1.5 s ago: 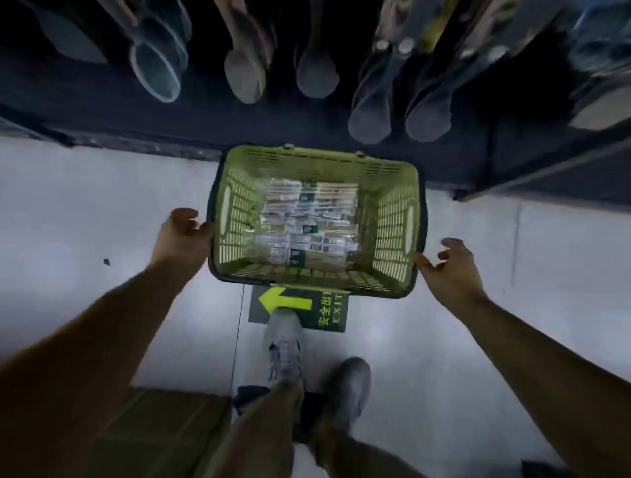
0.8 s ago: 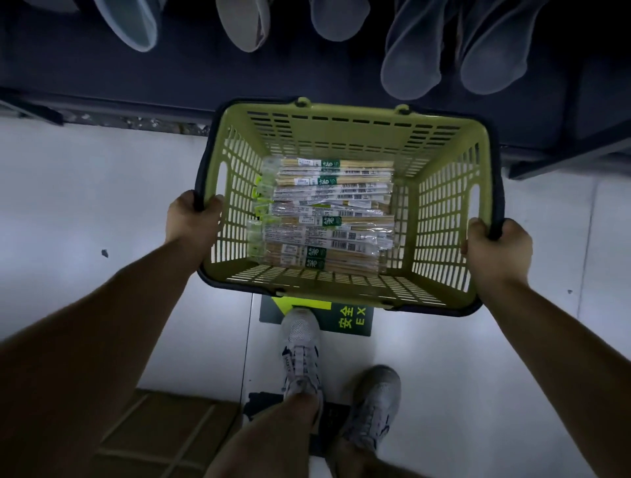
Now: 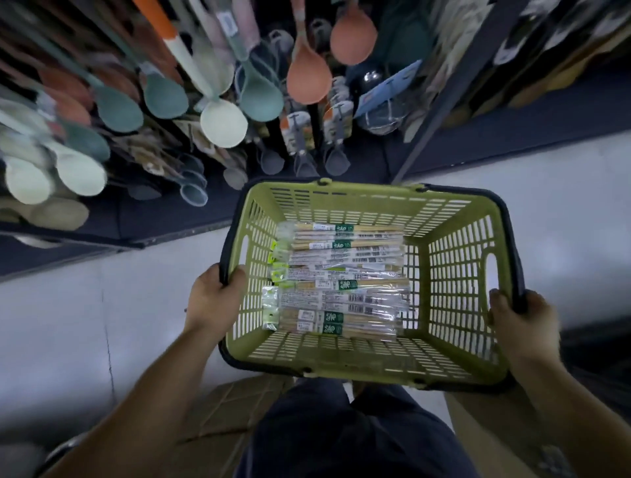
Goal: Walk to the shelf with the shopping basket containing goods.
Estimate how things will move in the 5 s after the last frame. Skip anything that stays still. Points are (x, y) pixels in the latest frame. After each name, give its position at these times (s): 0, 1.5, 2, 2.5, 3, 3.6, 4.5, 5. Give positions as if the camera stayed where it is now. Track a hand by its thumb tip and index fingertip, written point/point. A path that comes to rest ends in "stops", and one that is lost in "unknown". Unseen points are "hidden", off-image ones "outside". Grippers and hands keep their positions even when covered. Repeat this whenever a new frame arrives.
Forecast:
green plastic shopping basket: (371, 284) outside outside outside outside outside outside outside
left hand: (239, 266)/(236, 287) outside outside outside outside outside outside outside
right hand: (499, 293)/(498, 304) outside outside outside outside outside outside outside

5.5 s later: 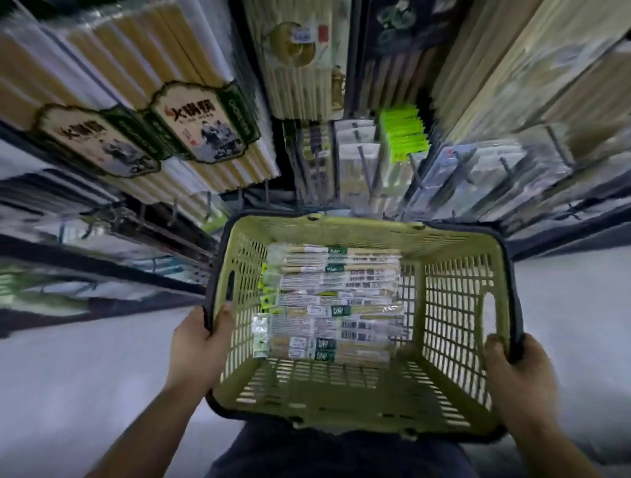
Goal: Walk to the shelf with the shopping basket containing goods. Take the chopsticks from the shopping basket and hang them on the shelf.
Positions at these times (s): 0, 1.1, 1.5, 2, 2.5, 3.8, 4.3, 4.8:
green plastic shopping basket: (363, 325) (329, 327) (327, 324) (328, 322) (325, 324) (324, 322) (323, 321) (326, 327)
left hand: (224, 306)/(219, 329) (269, 332)/(267, 342) (272, 329)/(271, 337) (275, 324)/(274, 331) (275, 323)/(275, 331) (275, 321)/(277, 329) (275, 321)/(277, 329) (281, 324)/(265, 320)
right hand: (492, 338)/(496, 353) (390, 319)/(392, 326) (383, 315)/(385, 320) (375, 316)/(384, 303) (325, 327)/(324, 315) (321, 348)/(317, 330) (322, 342)/(319, 324) (318, 325)/(318, 318)

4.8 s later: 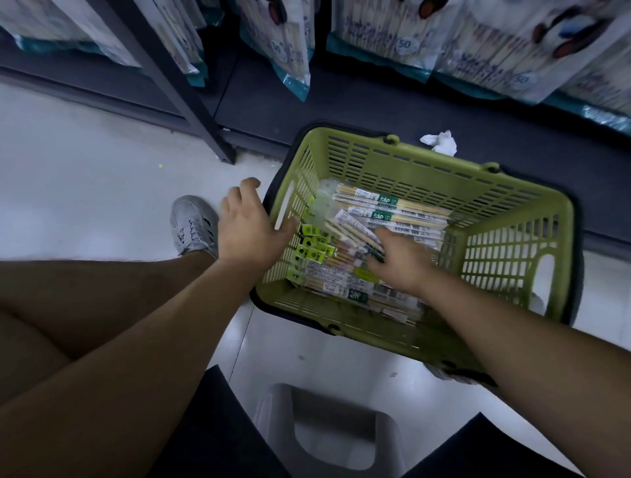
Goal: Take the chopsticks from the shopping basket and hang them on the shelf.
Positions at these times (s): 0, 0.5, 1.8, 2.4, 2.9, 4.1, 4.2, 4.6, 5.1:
bunch of packaged bamboo chopsticks: (363, 239) (305, 227) (292, 226) (357, 193) (430, 30) hidden hidden hidden hidden
left hand: (292, 215)/(260, 193) (306, 187)/(312, 195) (305, 189)/(298, 203) (394, 131)/(380, 147) outside unknown
right hand: (364, 258)/(371, 244) (312, 242)/(313, 234) (376, 227)/(380, 212) (356, 205)/(361, 161) (446, 43)/(491, 32) unknown

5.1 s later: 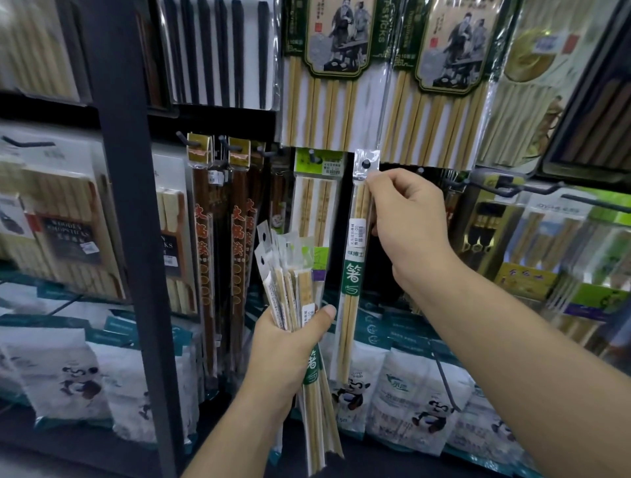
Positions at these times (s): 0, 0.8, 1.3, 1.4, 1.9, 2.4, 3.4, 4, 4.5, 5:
bunch of packaged bamboo chopsticks: (304, 347) (305, 347) (300, 347) (301, 347) (300, 346) (303, 347) (301, 348) (297, 350) (294, 347) (289, 347)
green-label chopstick pack: (353, 270) (351, 226) (351, 226) (351, 226) hidden hidden hidden hidden hidden hidden
green-label chopstick pack: hidden (310, 354) (349, 297) (363, 283) (354, 275) (351, 224) hidden hidden hidden hidden
green-label chopstick pack: hidden hidden hidden hidden hidden hidden (352, 282) (348, 277) (352, 232) hidden
green-label chopstick pack: hidden hidden hidden hidden hidden hidden (315, 358) (311, 357) (318, 354) (350, 281)
left hand: (329, 307)/(319, 293) (334, 308)/(329, 298) (310, 285)/(317, 305) (309, 289)/(314, 317) (312, 294)/(314, 327) (323, 303)/(327, 300) (303, 296)/(308, 295) (304, 302)/(314, 315) (318, 303)/(325, 289) (304, 300)/(313, 315)
right hand: (373, 174)/(361, 198) (311, 251)/(317, 260) (355, 206)/(355, 214) (369, 184)/(363, 198) (371, 178)/(363, 200) (319, 256)/(322, 263) (374, 176)/(366, 195) (374, 189)/(366, 209) (310, 268)/(314, 282) (368, 181)/(367, 211)

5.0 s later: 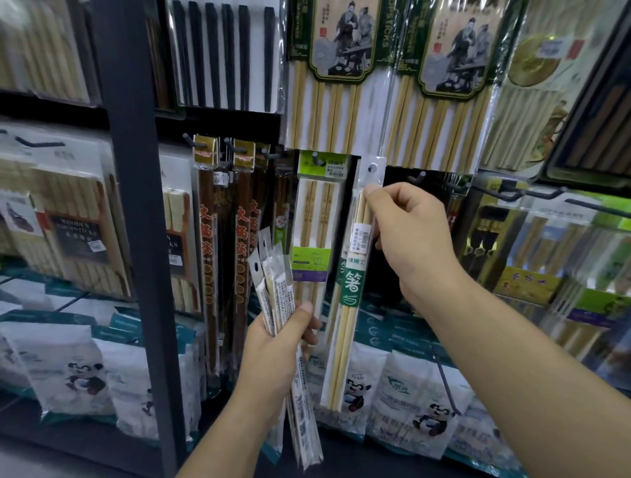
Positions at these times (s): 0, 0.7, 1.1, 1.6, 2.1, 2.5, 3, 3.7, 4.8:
green-label chopstick pack: (352, 283) (357, 263) (352, 238) (352, 238) (352, 238) hidden hidden hidden hidden
green-label chopstick pack: hidden hidden (303, 351) (319, 359) (364, 279) (346, 274) (351, 265) hidden hidden
green-label chopstick pack: hidden hidden hidden hidden hidden hidden (299, 357) (344, 288) (350, 244)
left hand: (306, 300)/(315, 316) (308, 305)/(313, 303) (324, 302)/(331, 295) (314, 291)/(324, 289) (300, 295)/(313, 313) (302, 297)/(312, 309) (303, 296)/(313, 294) (304, 296)/(313, 317) (298, 304)/(319, 307)
right hand: (370, 184)/(369, 214) (368, 200)/(369, 225) (298, 282)/(305, 288) (327, 265)/(330, 273) (376, 172)/(376, 193) (376, 170)/(372, 190) (350, 232)/(347, 246) (362, 200)/(358, 223) (338, 247)/(344, 253)

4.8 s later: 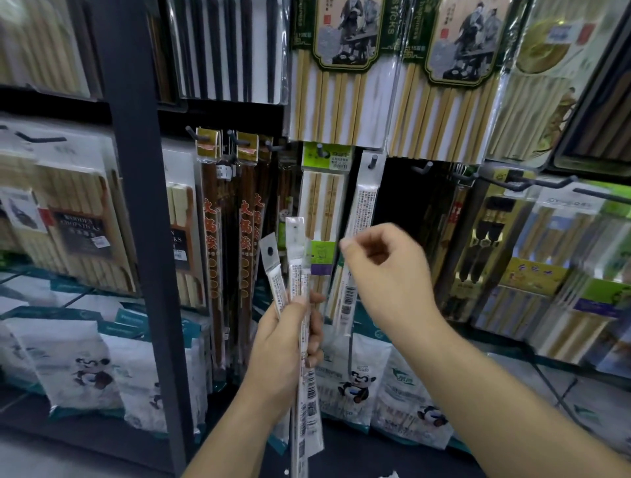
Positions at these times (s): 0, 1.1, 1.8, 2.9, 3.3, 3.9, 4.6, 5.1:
green-label chopstick pack: (299, 340) (361, 279) (360, 224) hidden hidden hidden hidden hidden
green-label chopstick pack: hidden hidden (312, 343) (358, 276) (352, 251) hidden hidden hidden
green-label chopstick pack: hidden hidden hidden (303, 339) (309, 345) (342, 272) (360, 273) (361, 232)
green-label chopstick pack: hidden hidden hidden (284, 317) (295, 335) (298, 340) (295, 336) (329, 318)
left hand: (305, 297)/(325, 300) (307, 297)/(324, 295) (324, 297)/(334, 301) (299, 289)/(329, 302) (310, 296)/(328, 290) (313, 295)/(327, 301) (322, 311)/(321, 308) (334, 296)/(347, 296)
right hand: (344, 239)/(350, 246) (379, 170)/(369, 187) (336, 224)/(343, 250) (380, 173)/(379, 206) (361, 217)/(363, 240) (360, 187)/(362, 209) (372, 183)/(373, 220) (345, 229)/(342, 250)

